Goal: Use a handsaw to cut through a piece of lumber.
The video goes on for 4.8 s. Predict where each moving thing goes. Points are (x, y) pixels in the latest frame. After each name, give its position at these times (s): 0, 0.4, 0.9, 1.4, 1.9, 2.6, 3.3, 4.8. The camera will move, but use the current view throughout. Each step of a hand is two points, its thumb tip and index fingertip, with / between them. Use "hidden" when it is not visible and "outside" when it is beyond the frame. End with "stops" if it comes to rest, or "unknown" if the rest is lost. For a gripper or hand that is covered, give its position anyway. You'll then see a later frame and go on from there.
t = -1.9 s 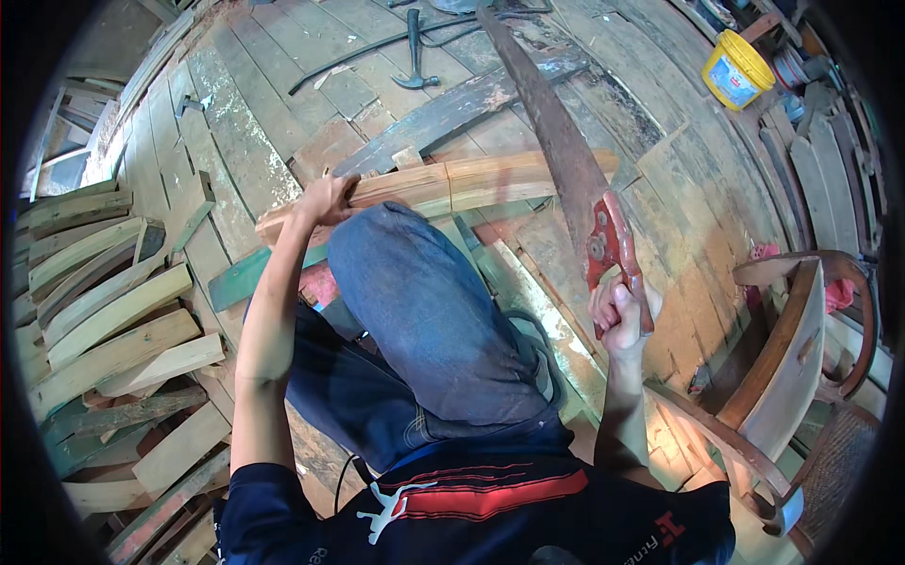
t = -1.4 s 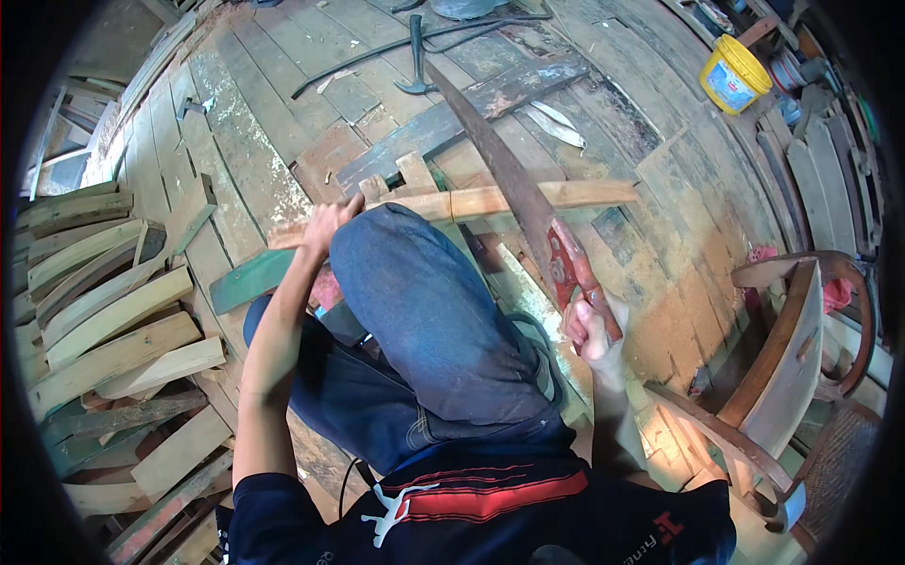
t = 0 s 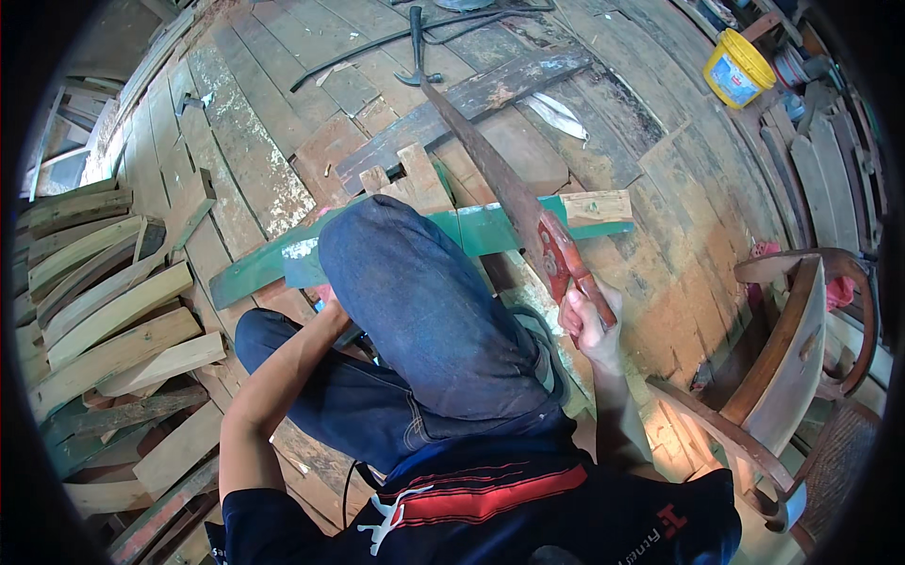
handsaw with reddish wooden handle: (520, 209) (522, 214) (531, 194) (518, 197) (517, 206) (477, 201) (473, 214) (476, 205)
green-painted lumber with bare wood end: (461, 230) (458, 227) (399, 150) (405, 158) (417, 175) (438, 183) (431, 185) (434, 197)
left hand: (372, 276)/(369, 257) (370, 238)/(365, 212) (330, 201)/(321, 171) (336, 208)/(326, 175) (351, 216)/(335, 189) (379, 215)/(367, 187) (396, 202)/(372, 192) (392, 226)/(409, 214)
right hand: (571, 292)/(567, 296) (569, 286)/(563, 290) (585, 287)/(585, 296) (580, 295)/(580, 310) (574, 296)/(574, 306) (524, 286)/(528, 293) (521, 299)/(514, 277) (526, 293)/(526, 255)

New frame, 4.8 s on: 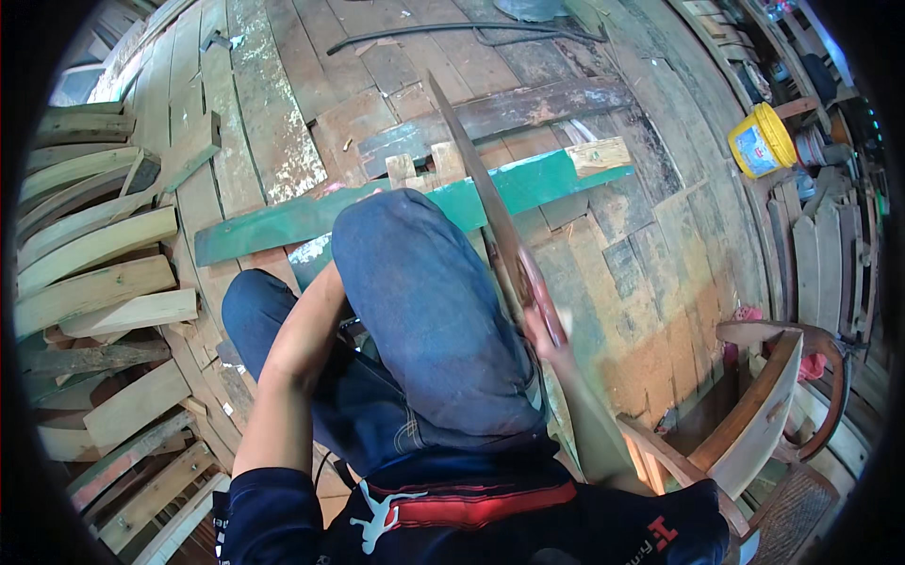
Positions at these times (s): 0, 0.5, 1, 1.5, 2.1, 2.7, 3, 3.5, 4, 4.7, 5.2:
handsaw with reddish wooden handle: (498, 219) (490, 208) (495, 223) (514, 251) (518, 254) (536, 230) (512, 225) (524, 250) (517, 231) (496, 194) (500, 225)
green-painted lumber with bare wood end: (461, 202) (454, 200) (452, 192) (468, 181) (471, 186) (505, 174) (482, 153) (474, 129) (476, 130) (474, 140) (464, 147)
left hand: (412, 222)/(430, 212) (417, 222)/(429, 216) (419, 208)/(402, 206) (443, 216)/(412, 211) (417, 221)/(412, 211) (426, 194)/(415, 198) (368, 181)/(353, 211) (376, 189)/(350, 224) (375, 189)/(349, 221) stops
right hand: (528, 316)/(538, 280) (518, 303)/(515, 289) (523, 315)/(526, 287) (543, 341)/(542, 319) (553, 363)/(553, 369) (562, 324)/(568, 337) (550, 319)/(559, 332) (569, 361)/(563, 347) (552, 328)/(548, 307) (521, 276)/(525, 289) (530, 318)/(529, 307)

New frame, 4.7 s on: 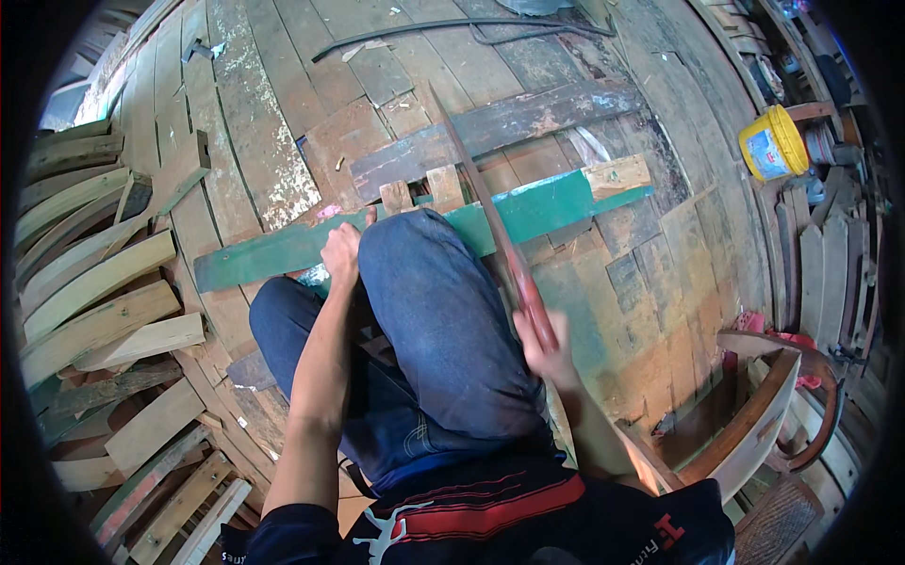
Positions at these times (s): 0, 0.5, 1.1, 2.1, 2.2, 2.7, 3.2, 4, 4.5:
handsaw with reddish wooden handle: (498, 226) (502, 258) (491, 207) (492, 199) (492, 198) (492, 196) (458, 191) (488, 184) (510, 240)
dark gray weathered plank: (491, 124) (491, 124) (497, 123) (497, 93) (477, 95) (476, 101) (273, 139) (290, 166) (290, 166)
left hand: (373, 211)/(349, 238) (372, 214)/(346, 237) (368, 187)/(356, 151) (337, 105)/(313, 87) (361, 124)/(342, 95) (365, 161)/(355, 114) (180, 232)/(167, 198) (366, 268)/(373, 251) (372, 265)/(379, 257)
right hand: (522, 315)/(526, 325) (530, 354)/(530, 343) (510, 297)/(520, 310) (510, 295)/(521, 309) (512, 293)/(523, 308) (517, 298)/(523, 313) (505, 294)/(516, 308) (505, 269)/(511, 279) (530, 339)/(534, 350)

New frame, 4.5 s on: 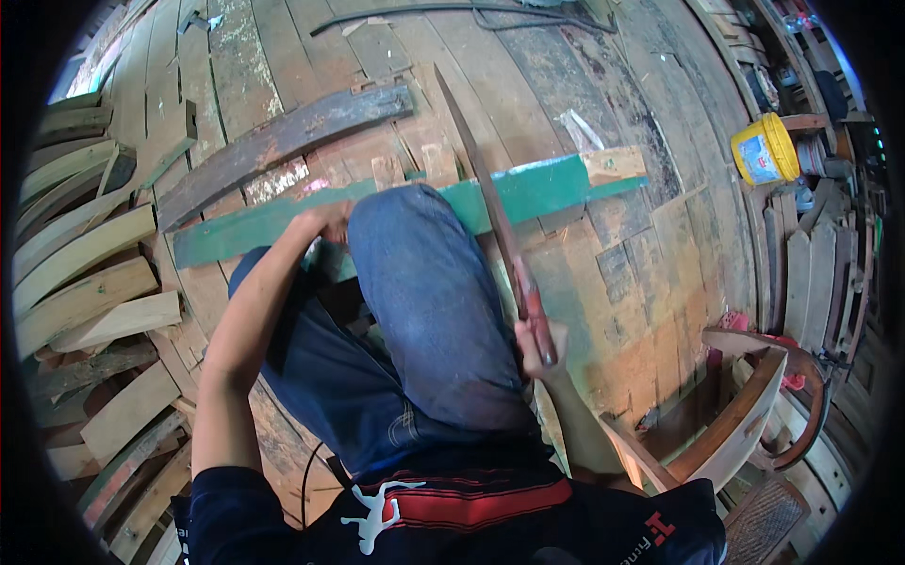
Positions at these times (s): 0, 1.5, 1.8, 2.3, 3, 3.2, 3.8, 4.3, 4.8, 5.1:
handsaw with reddish wooden handle: (499, 219) (497, 206) (494, 182) (495, 187) (519, 265) (495, 196) (513, 264) (518, 273) (511, 266) (483, 204)
left hand: (353, 245)/(360, 236) (361, 233)/(360, 218) (359, 229)/(359, 213) (360, 225)/(357, 215) (359, 227)/(356, 218) (359, 223)/(356, 211) (354, 224)/(347, 212) (358, 223)/(347, 214) (358, 226)/(347, 214) (344, 225)/(337, 213)
right hand: (518, 322)/(522, 334) (520, 314)/(524, 309) (509, 282)/(511, 283) (513, 287)/(518, 302) (539, 375)/(545, 339) (514, 302)/(515, 279) (530, 367)/(537, 340) (534, 370)/(533, 361) (532, 376)/(543, 341) (501, 305)/(503, 309)

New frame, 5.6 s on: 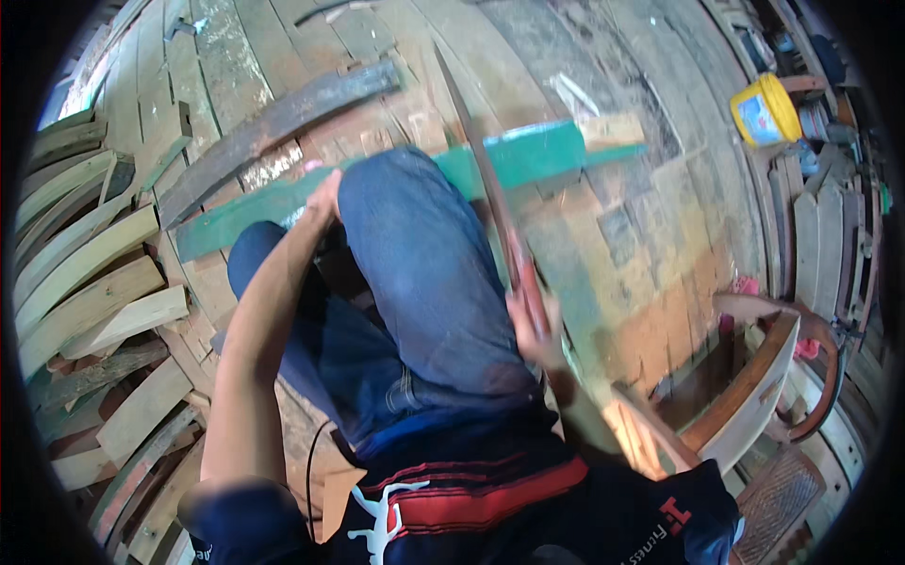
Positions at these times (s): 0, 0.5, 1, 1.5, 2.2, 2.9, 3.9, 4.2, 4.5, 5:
handsaw with reddish wooden handle: (495, 195) (496, 207) (523, 235) (528, 240) (521, 189) (514, 200) (508, 203) (502, 166) (519, 234) (522, 219)
green-painted lumber with bare wood end: (461, 171) (453, 174) (472, 177) (471, 174) (483, 178) (476, 178) (468, 175) (478, 177) stops
left hand: (360, 191)/(349, 183) (357, 195)/(347, 184) (363, 191)/(354, 181) (369, 194)/(359, 184) (375, 192)/(363, 182) (362, 198)/(352, 188) (462, 160)/(420, 149) (464, 178)/(431, 170) stops
right hand: (521, 298)/(523, 288) (524, 311)/(525, 318) (545, 333)/(549, 304) (551, 335)/(550, 327) (533, 283)/(534, 287) (532, 304)/(531, 300) (537, 301)/(540, 313) (517, 264)/(525, 280) (545, 350)/(558, 320) (548, 330)/(553, 295)

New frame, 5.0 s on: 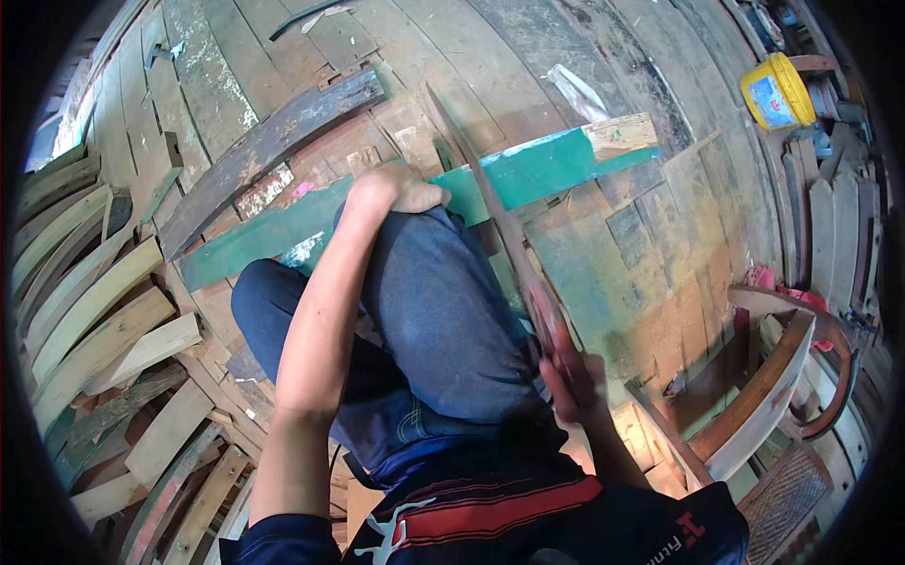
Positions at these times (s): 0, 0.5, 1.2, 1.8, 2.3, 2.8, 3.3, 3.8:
handsaw with reddish wooden handle: (512, 243) (498, 218) (491, 218) (514, 269) (511, 259) (511, 248) (510, 241) (507, 241)
right hand: (545, 357)/(547, 324) (525, 331)/(527, 302) (526, 314)/(529, 297) (549, 390)/(556, 355) (540, 372)/(552, 342) (536, 357)/(546, 329) (531, 348)/(536, 324) (529, 349)/(530, 328)

